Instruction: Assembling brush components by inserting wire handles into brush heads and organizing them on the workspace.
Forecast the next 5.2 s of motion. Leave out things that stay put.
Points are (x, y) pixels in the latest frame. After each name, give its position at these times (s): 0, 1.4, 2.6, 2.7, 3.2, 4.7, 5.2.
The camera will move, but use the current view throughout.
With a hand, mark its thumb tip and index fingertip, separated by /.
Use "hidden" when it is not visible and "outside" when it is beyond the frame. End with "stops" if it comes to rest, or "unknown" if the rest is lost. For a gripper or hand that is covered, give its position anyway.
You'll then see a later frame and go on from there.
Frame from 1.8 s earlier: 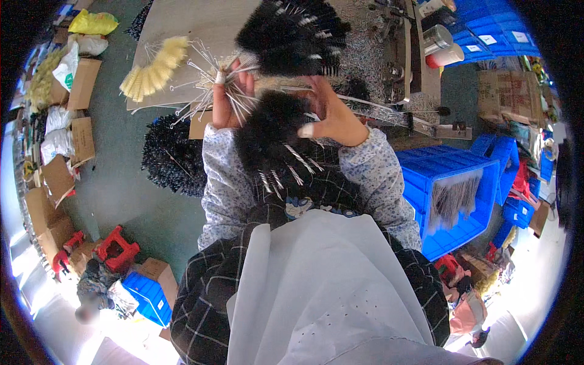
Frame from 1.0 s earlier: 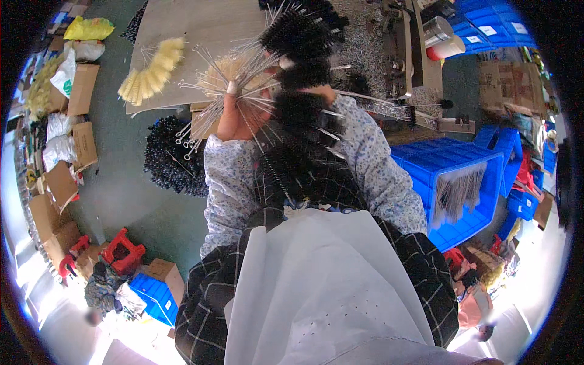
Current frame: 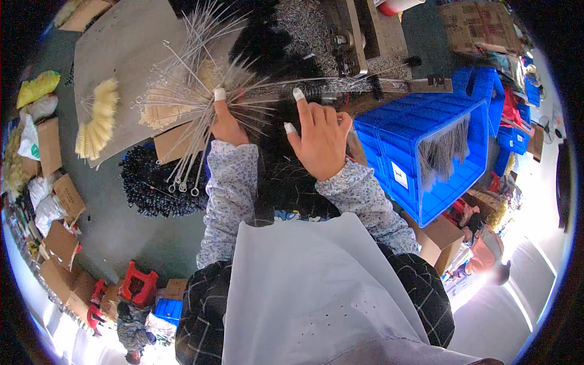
bundle of black wire-handled brushes: (251, 99) (277, 86) (277, 78) stops
left hand: (217, 94)/(230, 90) (254, 74)/(258, 71) (251, 69)/(254, 69) (253, 70)/(251, 72) (244, 68)/(253, 67) (254, 84)/(246, 72) (253, 77)/(253, 68)
right hand: (293, 128)/(302, 98) (321, 121)/(328, 93) (322, 121)/(324, 91) (323, 122)/(323, 92) (329, 122)/(324, 91) (310, 101)/(321, 68) unknown

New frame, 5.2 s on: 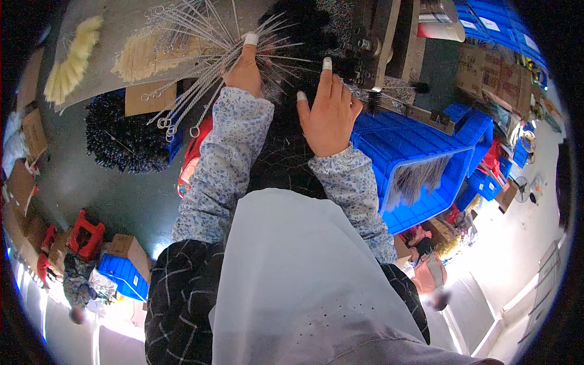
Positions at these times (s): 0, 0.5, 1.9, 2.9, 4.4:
left hand: (251, 49)/(254, 39) (247, 43)/(249, 30) (262, 53)/(253, 46) (254, 42)/(272, 55) (252, 40)/(265, 47)

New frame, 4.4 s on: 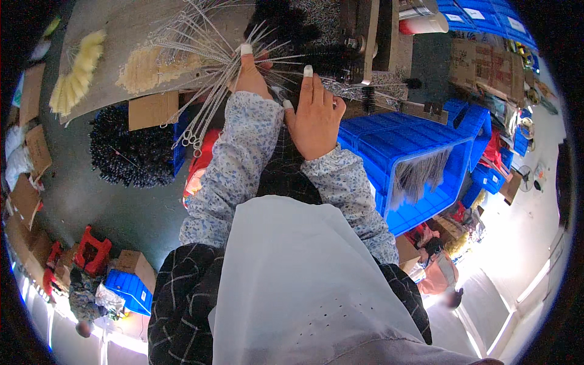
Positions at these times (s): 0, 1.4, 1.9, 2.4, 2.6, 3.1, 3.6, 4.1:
left hand: (247, 48)/(259, 55) (229, 56)/(246, 57) (221, 55)/(249, 52) (226, 56)/(256, 58) (225, 53)/(261, 57) (230, 52)/(260, 54) (232, 51)/(264, 52) (226, 54)/(257, 52)
right hand: (290, 106)/(312, 73) (289, 114)/(304, 79) (282, 109)/(296, 73) (289, 105)/(297, 73) (292, 103)/(298, 75) (293, 103)/(301, 76) (292, 103)/(301, 77) (287, 106)/(294, 79)

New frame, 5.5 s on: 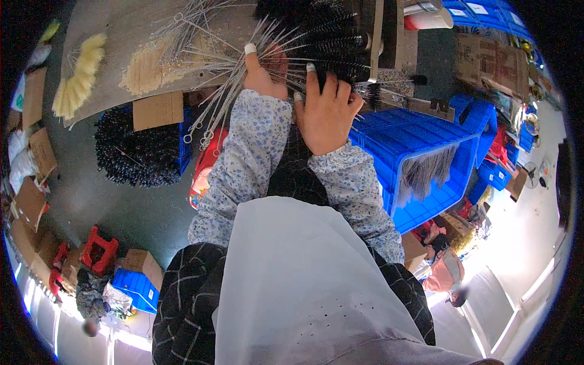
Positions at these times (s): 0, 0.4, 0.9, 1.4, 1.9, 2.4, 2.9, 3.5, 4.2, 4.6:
bundle of black wire-handled brushes: (287, 53) (285, 52) (284, 49) (286, 48) (283, 48) (273, 45) (274, 42) (280, 40) (275, 39) (268, 40)
left hand: (244, 49)/(263, 46) (243, 50)/(262, 47) (243, 47)/(260, 46) (239, 47)/(257, 47) (234, 48)/(254, 44) (226, 44)/(247, 40) (230, 41)/(249, 37) (235, 36)/(246, 30) (228, 37)/(242, 33) (216, 36)/(231, 28)
right hand: (302, 100)/(314, 72) (302, 100)/(314, 71) (300, 99)/(312, 73) (297, 100)/(310, 75) (304, 93)/(308, 76) (297, 87)/(301, 68) (299, 95)/(301, 76) (305, 96)/(303, 73) (300, 97)/(299, 77) (296, 90)/(293, 71)

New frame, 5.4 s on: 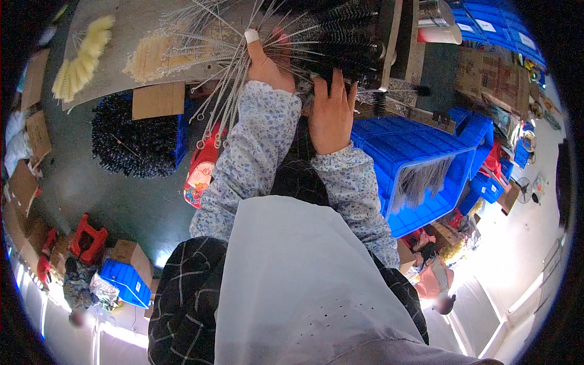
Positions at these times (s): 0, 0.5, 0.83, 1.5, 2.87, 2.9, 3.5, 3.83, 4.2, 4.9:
left hand: (244, 37)/(266, 33) (245, 43)/(267, 37) (249, 46)/(271, 40) (246, 47)/(271, 41) (225, 38)/(245, 24) (227, 37)/(247, 24) (236, 36)/(255, 23) (236, 35)/(253, 25) (236, 39)/(253, 29) (231, 41)/(250, 29)

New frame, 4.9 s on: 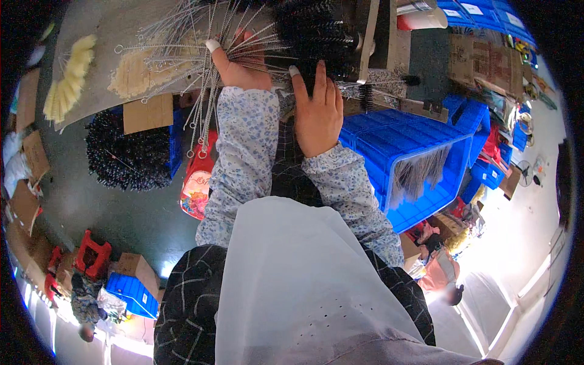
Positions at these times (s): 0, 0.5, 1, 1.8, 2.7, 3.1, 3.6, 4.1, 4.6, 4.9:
right hand: (306, 97)/(299, 71) (306, 95)/(299, 69) (306, 99)/(302, 69) (309, 103)/(307, 72) (307, 109)/(309, 73) (307, 108)/(308, 74) (310, 100)/(307, 75) (309, 104)/(309, 71) (311, 96)/(309, 71) (310, 95)/(309, 70)

